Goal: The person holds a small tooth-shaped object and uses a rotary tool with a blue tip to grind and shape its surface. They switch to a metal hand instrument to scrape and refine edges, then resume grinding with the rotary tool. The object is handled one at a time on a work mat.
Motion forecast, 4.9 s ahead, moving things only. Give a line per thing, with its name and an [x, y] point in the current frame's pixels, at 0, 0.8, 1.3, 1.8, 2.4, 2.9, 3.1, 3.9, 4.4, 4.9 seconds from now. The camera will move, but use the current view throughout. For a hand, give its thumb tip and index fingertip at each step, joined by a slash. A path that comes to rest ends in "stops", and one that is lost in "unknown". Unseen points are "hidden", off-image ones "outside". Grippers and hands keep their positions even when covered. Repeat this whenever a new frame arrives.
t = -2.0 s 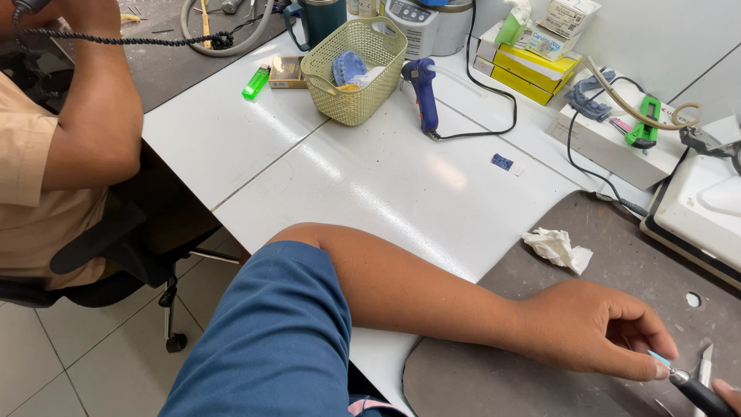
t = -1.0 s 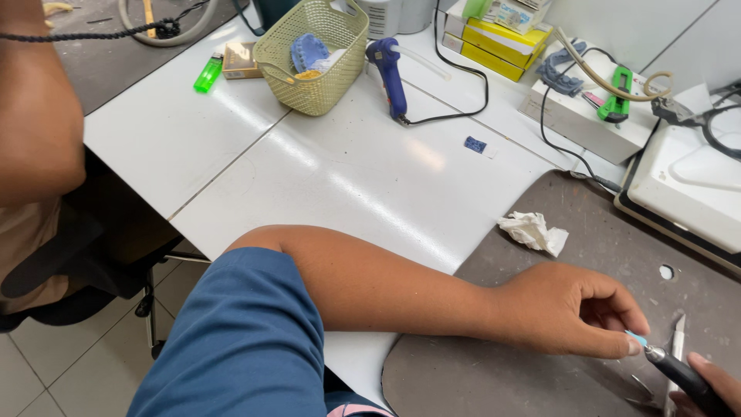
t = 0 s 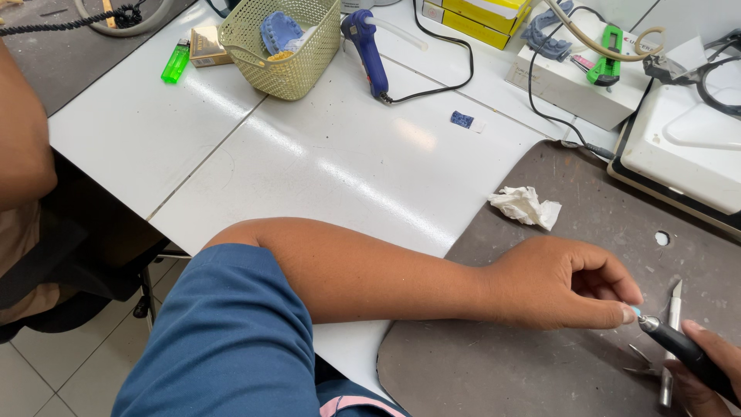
black rotary tool with blue tip: [695, 357] [691, 357] [689, 357] [686, 355] [687, 356] [673, 367] [671, 365] [669, 366] [673, 364] [676, 365]
left hand: [636, 322]/[632, 309] [632, 323]/[623, 315] [629, 321]/[620, 313] [628, 320]/[618, 311] [622, 318]/[619, 308] [592, 316]/[589, 309] [588, 314]/[583, 308] [586, 315]/[578, 307] [583, 302]/[584, 299] [583, 296]/[587, 294]
right hand: [639, 331]/[660, 277] [642, 336]/[670, 289] [640, 337]/[666, 290] [635, 335]/[661, 289] [650, 353]/[673, 309] [648, 373]/[671, 331] [650, 372]/[667, 330] [647, 373]/[664, 332] [649, 370]/[672, 331] [649, 370]/[677, 332]

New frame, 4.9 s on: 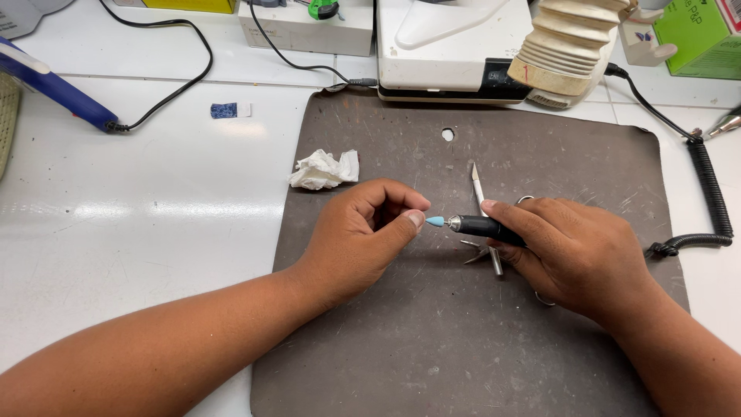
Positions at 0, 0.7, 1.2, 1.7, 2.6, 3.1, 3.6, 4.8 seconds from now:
black rotary tool with blue tip: [504, 231] [513, 225] [516, 222] [525, 202] [522, 204] [525, 204] [528, 206] [514, 225]
left hand: [419, 217]/[423, 212] [431, 216]/[434, 207] [436, 219]/[439, 213] [458, 207]/[460, 204] [462, 215]/[457, 212] [459, 215]/[457, 209] [456, 216]/[454, 210] [440, 225]/[436, 221]
right hand: [491, 244]/[493, 205] [504, 245]/[502, 201] [505, 240]/[504, 196] [489, 193]/[501, 155] [486, 196]/[495, 157] [493, 203]/[501, 168] [509, 214]/[511, 175] [509, 243]/[507, 201]

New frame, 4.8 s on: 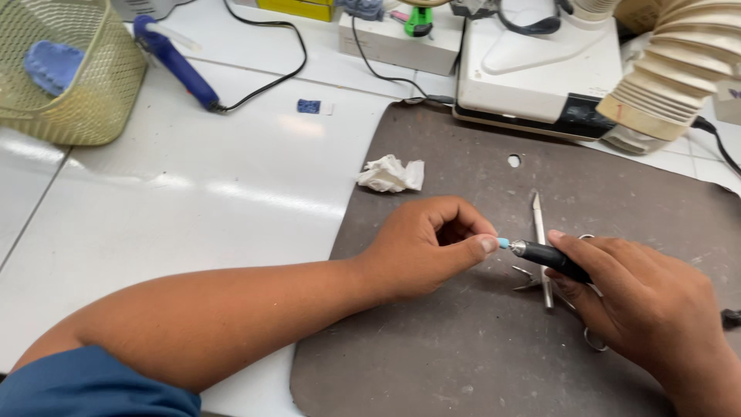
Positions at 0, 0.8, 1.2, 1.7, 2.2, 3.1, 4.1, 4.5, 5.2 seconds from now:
black rotary tool with blue tip: [567, 263] [569, 262] [569, 262] [568, 260] [567, 261] [568, 260] [610, 219] [621, 217] [621, 217]
silver metal scalpel: [541, 241] [541, 241] [541, 241] [541, 241] [541, 241] [541, 241] [541, 241] [540, 252] [697, 374]
left hand: [492, 247]/[487, 243] [473, 246]/[468, 248] [473, 246]/[468, 248] [474, 247]/[467, 249] [476, 250]/[469, 252] [481, 250]/[474, 249] [480, 279]/[471, 273] [493, 298]/[465, 289] [501, 329]/[467, 313]
right hand: [558, 280]/[563, 237] [539, 279]/[545, 239] [538, 279]/[543, 240] [539, 277]/[548, 238] [539, 279]/[551, 240] [541, 280]/[555, 242] [585, 227]/[593, 195] [546, 270]/[519, 253] [634, 382]/[644, 353]

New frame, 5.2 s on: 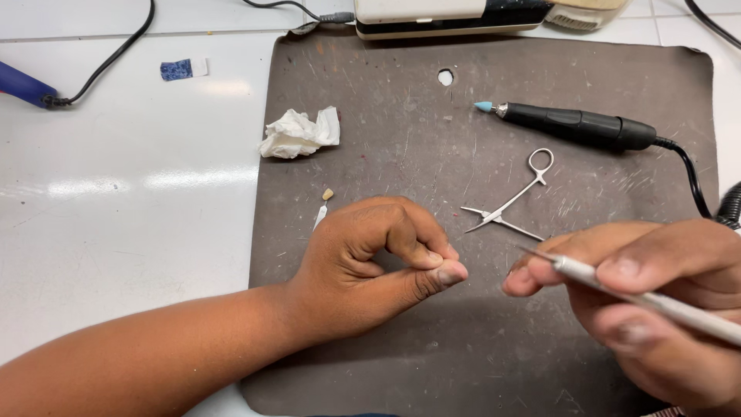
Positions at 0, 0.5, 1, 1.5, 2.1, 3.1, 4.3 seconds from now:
silver metal scalpel: [660, 303] [624, 276] [621, 250] [608, 241] [591, 232] [583, 231] [570, 229]
left hand: [455, 281]/[416, 274] [458, 291]/[421, 283] [461, 300]/[420, 294] stops
right hand: [599, 306]/[606, 277] [542, 284]/[546, 260] [527, 280]/[529, 271] [523, 273]/[524, 269] [526, 264]/[522, 260] [524, 263]/[518, 256] [519, 259]/[513, 256]

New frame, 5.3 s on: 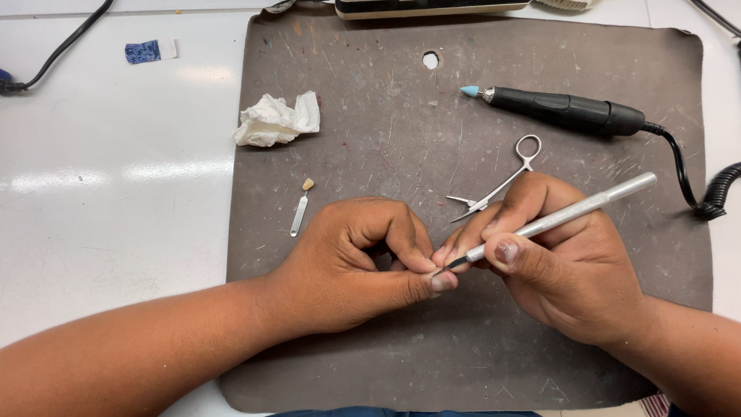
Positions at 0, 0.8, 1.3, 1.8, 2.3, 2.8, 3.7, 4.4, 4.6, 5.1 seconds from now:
silver metal scalpel: [553, 219] [555, 221] [550, 222] [550, 223] [549, 226] [554, 226] [558, 231] [551, 234] [548, 235] [535, 235]
tiny tooth-shaped piece: [437, 272] [440, 276] [438, 275] [439, 277] [440, 280] [440, 279] [444, 287] [444, 294] [444, 295] [444, 308]
left hand: [443, 289]/[406, 279] [444, 292]/[407, 282] [445, 291]/[404, 281] [444, 294]/[407, 284] [447, 296]/[407, 286] [446, 296]/[412, 287] [447, 303]/[416, 292] [447, 310]/[417, 296] [447, 312]/[418, 297] [450, 324]/[421, 308]
right hand: [508, 243]/[502, 240] [512, 244]/[506, 241] [507, 244]/[501, 241] [510, 246]/[504, 242] [510, 249]/[505, 246] [512, 250]/[508, 247] [513, 257]/[508, 254] [510, 262]/[503, 255] [510, 262]/[503, 255] [498, 271]/[492, 272]

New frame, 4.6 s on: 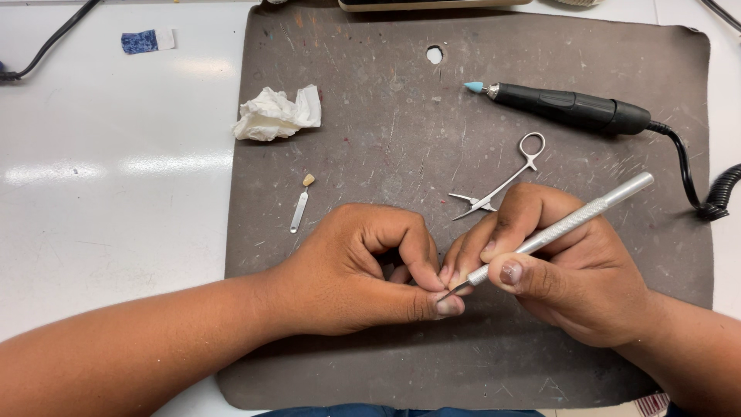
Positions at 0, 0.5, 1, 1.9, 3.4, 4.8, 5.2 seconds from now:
silver metal scalpel: [551, 234] [538, 234] [529, 230] [541, 234] [627, 287] [481, 350] [479, 347]
tiny tooth-shaped piece: [445, 293] [445, 306] [447, 306] [446, 308] [421, 250] [434, 285] [435, 285]
left hand: [448, 311]/[419, 295] [451, 323]/[422, 306] [450, 322]/[422, 304] [451, 325]/[423, 306] [437, 273]/[399, 267] [450, 297]/[407, 289] [449, 299]/[409, 290]
right hand: [512, 261]/[505, 254] [500, 270]/[494, 271] [502, 260]/[493, 260] [500, 271]/[496, 271] [539, 303]/[558, 267] [462, 360]/[480, 349] [453, 359]/[480, 351]

